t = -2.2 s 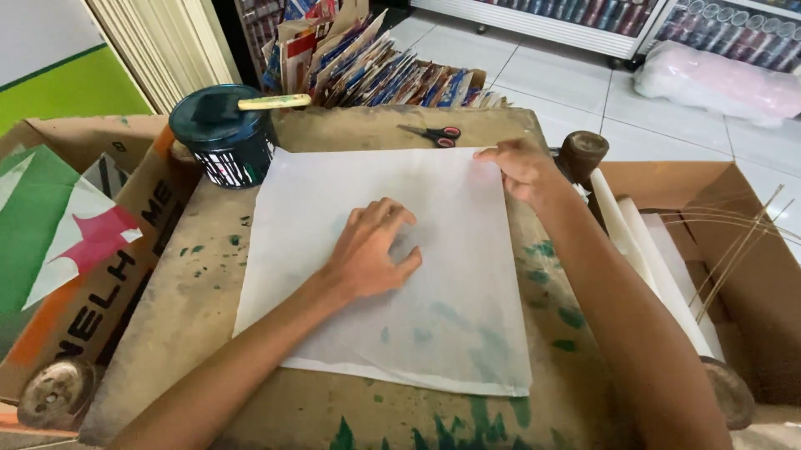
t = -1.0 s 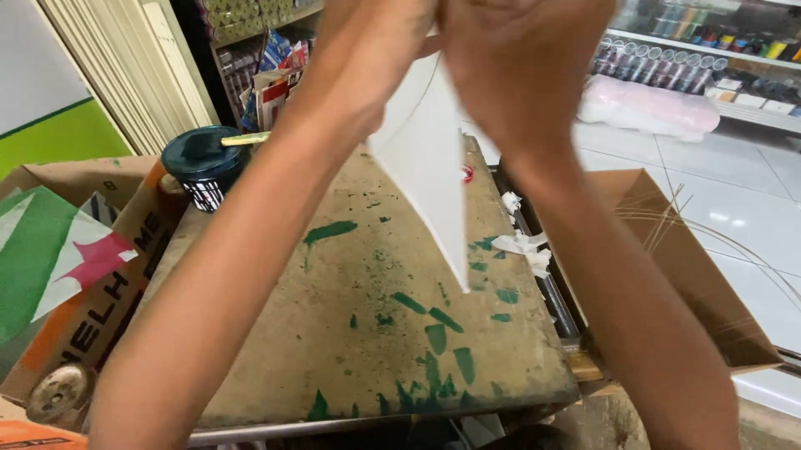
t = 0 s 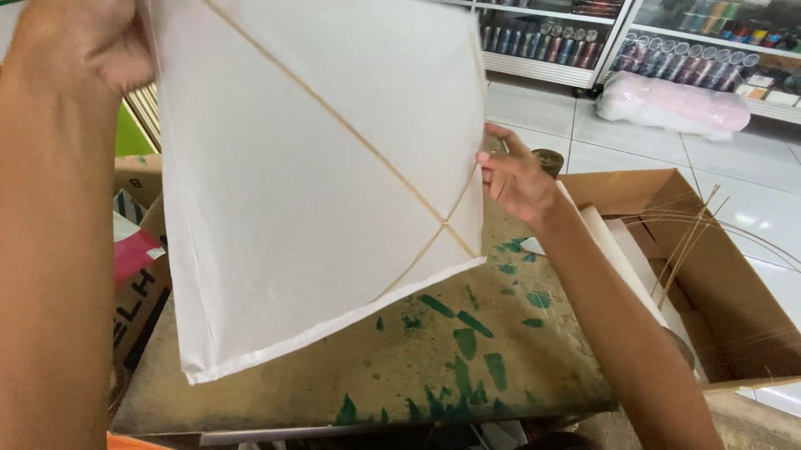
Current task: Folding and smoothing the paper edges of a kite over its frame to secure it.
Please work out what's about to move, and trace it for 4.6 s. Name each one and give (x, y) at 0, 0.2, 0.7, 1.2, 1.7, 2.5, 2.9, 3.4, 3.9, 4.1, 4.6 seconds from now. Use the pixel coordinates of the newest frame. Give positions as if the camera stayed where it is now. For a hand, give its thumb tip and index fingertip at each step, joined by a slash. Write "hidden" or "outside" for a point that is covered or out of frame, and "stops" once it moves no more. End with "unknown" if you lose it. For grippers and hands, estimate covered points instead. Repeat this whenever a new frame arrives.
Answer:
white paper kite with bamboo frame: (319, 156) (331, 192) (374, 282) (374, 284) (375, 271) (372, 269) (371, 268) (373, 267) (376, 269) (380, 272) (377, 281)
left hand: outside (198, 27)/(199, 22) (433, 197)/(435, 180) (469, 255)/(463, 224) (474, 258)/(465, 208) (475, 254)/(463, 207) (474, 250)/(462, 208) (474, 250)/(463, 209) (479, 256)/(467, 211) (482, 258)/(472, 210) (474, 256)/(465, 208)
right hand: (476, 158)/(484, 123) (474, 177)/(485, 144) (465, 227)/(480, 194) (474, 227)/(481, 197) (482, 210)/(486, 187) (490, 191)/(488, 174) (487, 187)/(486, 173) (489, 188)/(488, 176) (489, 188)/(486, 171) (482, 195)/(472, 183) (469, 198)/(455, 185)

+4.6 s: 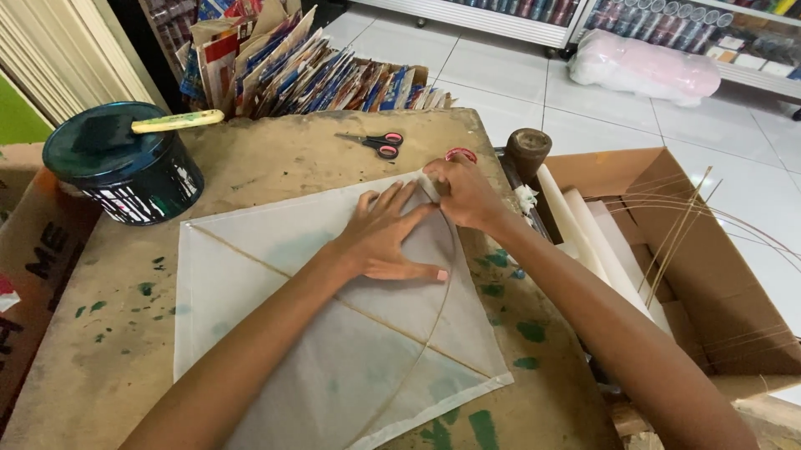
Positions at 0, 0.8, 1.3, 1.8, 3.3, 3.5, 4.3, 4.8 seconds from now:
left hand: (449, 278)/(436, 210) (451, 266)/(434, 213) (449, 263)/(431, 214) (437, 259)/(434, 213) (430, 257)/(434, 216) stops
right hand: (439, 190)/(423, 174) (440, 191)/(419, 172) (434, 202)/(421, 177) (449, 205)/(430, 192) (444, 171)/(444, 158) (444, 170)/(442, 161) (448, 172)/(450, 159) (451, 178)/(451, 156)

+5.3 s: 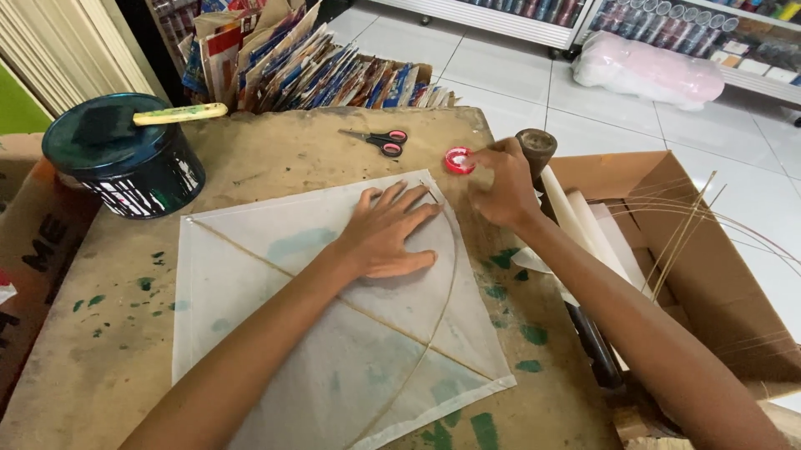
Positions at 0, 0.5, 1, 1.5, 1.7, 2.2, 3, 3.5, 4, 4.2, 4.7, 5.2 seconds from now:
left hand: (433, 258)/(438, 215) (433, 257)/(441, 209) (434, 257)/(440, 209) (433, 256)/(441, 213) (434, 255)/(439, 214) (433, 255)/(439, 214) (447, 267)/(441, 214) (448, 292)/(440, 212) (447, 292)/(440, 211) (448, 292)/(440, 211) (445, 290)/(438, 208) (446, 285)/(437, 209)
right hand: (470, 188)/(463, 164) (480, 230)/(451, 211) (470, 232)/(447, 214) (476, 247)/(451, 224) (478, 253)/(454, 231) (487, 282)/(461, 263) (497, 319)/(472, 310) (506, 319)/(481, 305) (491, 288)/(464, 264) (500, 285)/(476, 262) (477, 176)/(464, 160) (456, 176)/(449, 161)

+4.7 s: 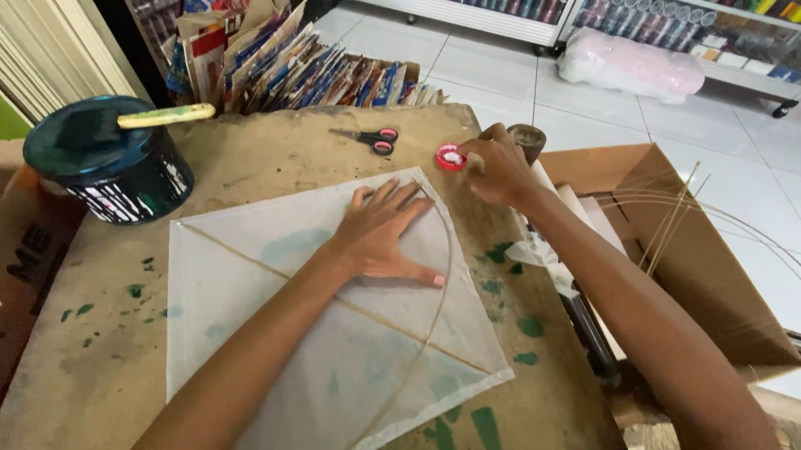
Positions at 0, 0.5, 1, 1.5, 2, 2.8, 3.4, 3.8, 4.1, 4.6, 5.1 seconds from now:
white paper kite with bamboo frame: (324, 300) (327, 302) (327, 302) (321, 309) (319, 316) (314, 315) (318, 314) (318, 315) (319, 315) (319, 315) (317, 306)
right hand: (469, 172)/(456, 156) (448, 173)/(441, 157) (453, 175)/(447, 159) (516, 328)/(479, 297) (507, 346)/(470, 305) (498, 351)/(472, 306) (511, 373)/(481, 328) (524, 400)/(489, 352) (530, 420)/(494, 371) (541, 424)/(502, 379) (546, 417)/(508, 368)

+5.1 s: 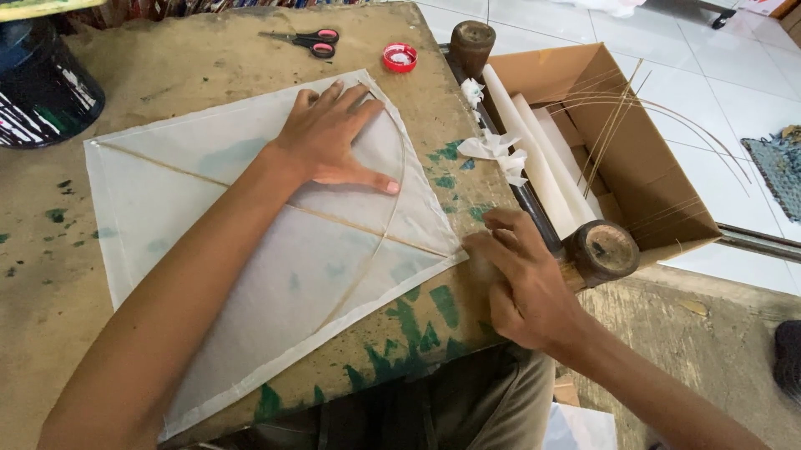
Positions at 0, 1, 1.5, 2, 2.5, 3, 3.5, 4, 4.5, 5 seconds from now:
white paper kite with bamboo frame: (273, 220) (279, 226) (283, 219) (288, 223) (292, 222) (289, 222) (289, 220) (286, 217) (284, 215) (276, 214)
left hand: (396, 192)/(382, 107) (372, 123)/(377, 109) (329, 83)/(329, 82) (324, 80)/(324, 77) (326, 79)/(323, 69) (333, 81)/(327, 80) (331, 79)/(328, 78) (324, 64)/(326, 66) (323, 70)/(322, 71) (248, 97)/(246, 88)
right hand: (499, 284)/(464, 249) (421, 158)/(421, 110) (400, 111)/(393, 80) (352, 86)/(333, 37) (355, 75)/(330, 42) (359, 60)/(335, 33) (359, 69)/(331, 35) (359, 64)/(349, 12) (377, 105)/(378, 41) (357, 103)/(358, 30)

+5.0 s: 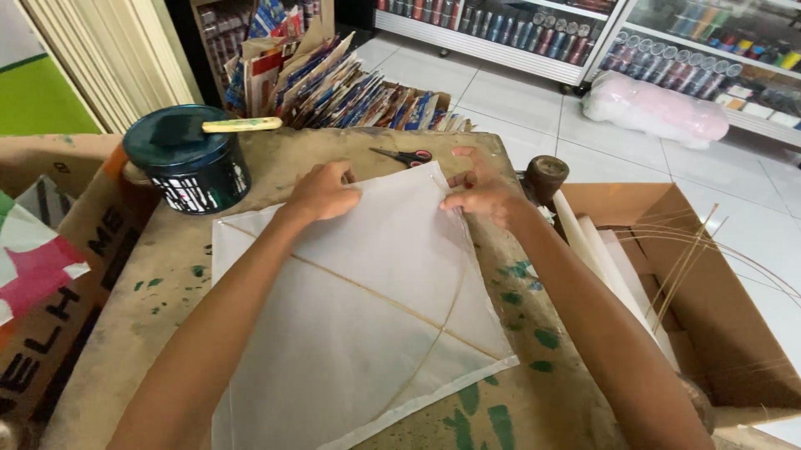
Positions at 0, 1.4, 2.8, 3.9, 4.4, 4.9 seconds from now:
white paper kite with bamboo frame: (354, 294) (327, 363) stops
left hand: (357, 199)/(355, 189) (253, 232)/(252, 205) (278, 228)/(284, 221) (273, 224)/(276, 228) (279, 226)/(281, 226) (281, 221)/(285, 218)
right hand: (441, 212)/(452, 154) (301, 235)/(271, 170) (318, 221)/(308, 192) (312, 227)/(292, 197) stops

